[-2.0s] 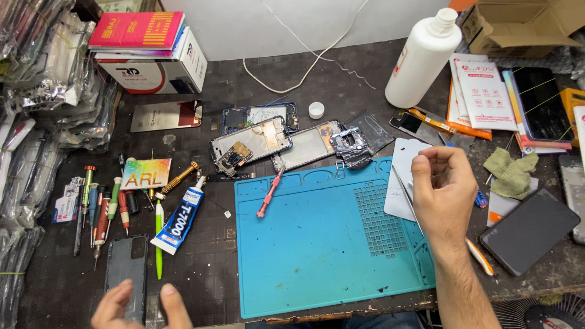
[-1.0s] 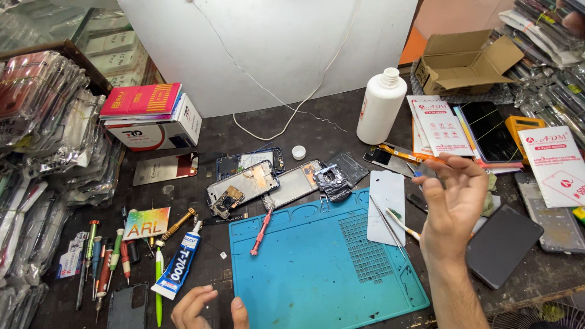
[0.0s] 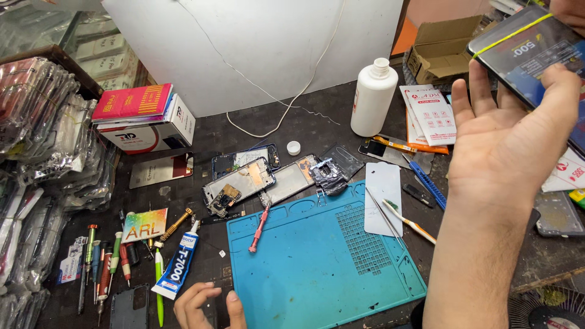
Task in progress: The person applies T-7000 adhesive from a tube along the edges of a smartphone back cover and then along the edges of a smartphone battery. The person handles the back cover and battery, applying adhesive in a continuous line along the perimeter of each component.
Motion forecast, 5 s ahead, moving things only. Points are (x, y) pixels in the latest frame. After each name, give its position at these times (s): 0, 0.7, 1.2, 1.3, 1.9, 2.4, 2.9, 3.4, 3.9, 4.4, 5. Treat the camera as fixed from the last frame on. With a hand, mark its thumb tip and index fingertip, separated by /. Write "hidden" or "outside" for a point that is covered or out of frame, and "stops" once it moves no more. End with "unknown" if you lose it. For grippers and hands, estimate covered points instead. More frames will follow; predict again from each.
smartphone with printed screen film: (539, 73) (442, 186) (323, 259) (318, 261) (301, 244) (285, 235) (278, 232) (266, 232) (282, 235) (310, 269) (313, 287)
yellow rubber band: (512, 35) (380, 193) (313, 301) (312, 302) (310, 279) (291, 272) (286, 275) (326, 290) hidden hidden (454, 132)
left hand: (230, 293)/(216, 293) (232, 291)/(217, 292) (263, 242)/(284, 235) (288, 233)/(316, 236) (273, 223)/(321, 232) (263, 220)/(306, 222) (282, 220)/(301, 220) (264, 217)/(282, 213) (285, 232)/(306, 221) (316, 272)/(326, 249) (312, 292)/(322, 262)
right hand: (551, 73)/(534, 48) (436, 192)/(437, 173) (326, 265)/(316, 229) (323, 268)/(312, 237) (316, 231)/(320, 204) (302, 276)/(301, 269) (307, 292)/(304, 277) (337, 286)/(337, 276) (434, 172)/(448, 174) (436, 175)/(443, 180) (432, 177)/(438, 179)

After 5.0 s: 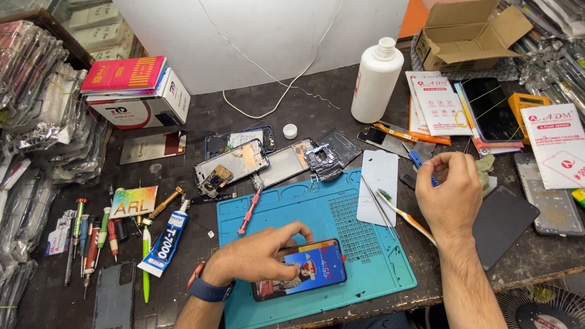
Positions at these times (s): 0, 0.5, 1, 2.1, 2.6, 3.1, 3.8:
blue and white T-7000 glue tube: (165, 242) (165, 242) (165, 242) (165, 242) (165, 242) (168, 225) (319, 268)
small white glue cap: (185, 206) (185, 206) (185, 206) (185, 206) (185, 206) (179, 201) (264, 274)
left hand: (297, 274)/(309, 244) (306, 298)/(306, 247) (305, 295)/(302, 248) (304, 297)/(298, 246) (228, 245)/(203, 217) (177, 226)/(156, 218) (303, 269)/(294, 255)
right hand: (429, 163)/(435, 166) (428, 162)/(434, 165) (427, 162)/(433, 168) (428, 165)/(431, 169) (431, 167)/(434, 172) (431, 165)/(434, 170) (362, 273)/(355, 240)

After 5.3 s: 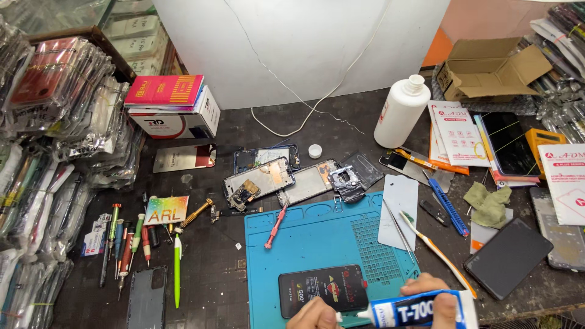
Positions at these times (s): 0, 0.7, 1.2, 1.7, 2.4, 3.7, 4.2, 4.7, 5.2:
blue and white T-7000 glue tube: (419, 311) (436, 293) (417, 297) (449, 297) (373, 281) (384, 294) (374, 303) (376, 300) (380, 300)
small white glue cap: (337, 317) (225, 248) stops
left hand: (327, 304)/(326, 322) (231, 257)/(213, 243) (353, 304)/(353, 283) (349, 312)/(336, 272) (345, 317)/(340, 261) (342, 312)/(338, 263) (342, 309)/(337, 275) (304, 317)/(308, 284) (287, 304)/(292, 285)
right hand: (450, 291)/(414, 290) (473, 279)/(432, 276) (449, 283)/(411, 279) (466, 279)/(444, 280) (364, 288)/(378, 281) (372, 303)/(366, 269) (366, 315)/(361, 280) (362, 309)/(363, 281) (364, 314)/(379, 264)

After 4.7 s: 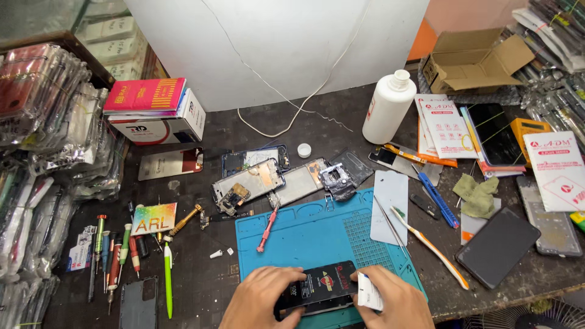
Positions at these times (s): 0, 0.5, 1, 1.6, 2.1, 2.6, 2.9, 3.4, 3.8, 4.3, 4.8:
smartphone with printed screen film: (315, 288) (316, 283) (314, 272) (313, 267) (313, 272) (310, 273) (314, 271) (314, 276) stops
blue and white T-7000 glue tube: (368, 292) (373, 292) (370, 272) (374, 279) (378, 306) (394, 325) (365, 318) (396, 301) (396, 301) (384, 302) (396, 296)
left hand: (298, 314)/(300, 281) (281, 303)/(285, 283) (288, 300)/(285, 281) (286, 292)/(283, 277) (285, 298)/(282, 279) (285, 297)/(284, 279) (284, 298)/(283, 279) stops
right hand: (356, 302)/(356, 274) (358, 306)/(371, 256) (356, 276)/(372, 245) (359, 284)/(369, 259) (377, 299)/(343, 309) (405, 328)/(378, 317) (376, 313)/(366, 318) (438, 280)/(390, 294) (435, 269)/(388, 290) (430, 276)/(379, 293) (441, 274)/(393, 289)

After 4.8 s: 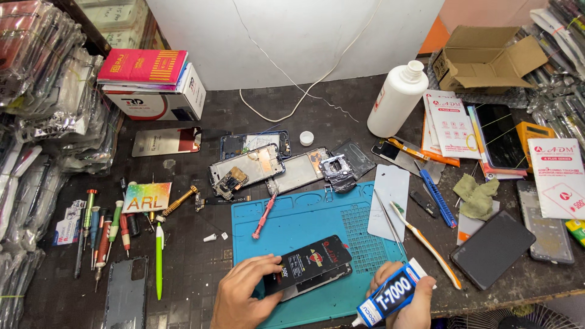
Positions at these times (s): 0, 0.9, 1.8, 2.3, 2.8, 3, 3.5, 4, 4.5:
smartphone with printed screen film: (307, 269) (307, 265) (308, 269) (311, 270) (309, 270) (309, 269) (309, 270) (309, 263) (313, 258)
blue and white T-7000 glue tube: (392, 293) (413, 285) (452, 296) (393, 296) (332, 296) (302, 304) (329, 287) hidden hidden
left hand: (278, 293)/(276, 271) (280, 280)/(277, 267) (280, 293)/(278, 272) (280, 295)/(282, 273) (283, 298)/(283, 272) (285, 298)/(282, 266) (288, 295)/(280, 258) (282, 275)/(280, 252) (282, 269)/(283, 247)
right hand: (439, 275)/(389, 286) (450, 271)/(404, 280) (480, 289)/(447, 275) outside/(364, 322) (332, 304)/(329, 256) (309, 313)/(302, 266) (330, 291)/(324, 259) (308, 251)/(293, 246) (311, 256)/(303, 249)

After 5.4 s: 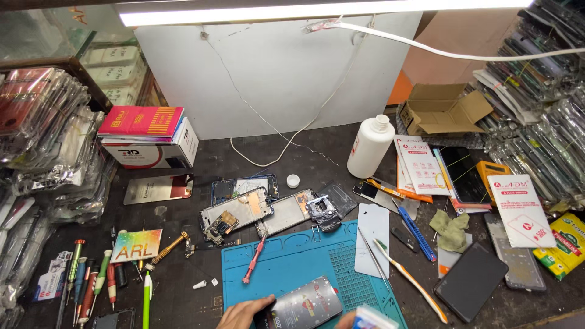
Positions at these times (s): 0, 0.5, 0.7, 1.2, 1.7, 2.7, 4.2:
smartphone with printed screen film: (300, 307) (300, 303) (301, 302) (294, 295) (295, 297) (293, 293) (295, 291)
blue and white T-7000 glue tube: (373, 321) (394, 323) outside outside outside outside outside
left hand: (274, 321)/(270, 291) (274, 317)/(270, 296) outside/(270, 299) (264, 328)/(263, 295) outside/(263, 291) (264, 326)/(263, 288) (266, 325)/(264, 286)
right hand: (419, 297)/(384, 289) (393, 310)/(382, 301) outside/(366, 323) outside/(323, 322) (329, 327)/(320, 321) (324, 324)/(317, 318) (322, 324)/(314, 318)

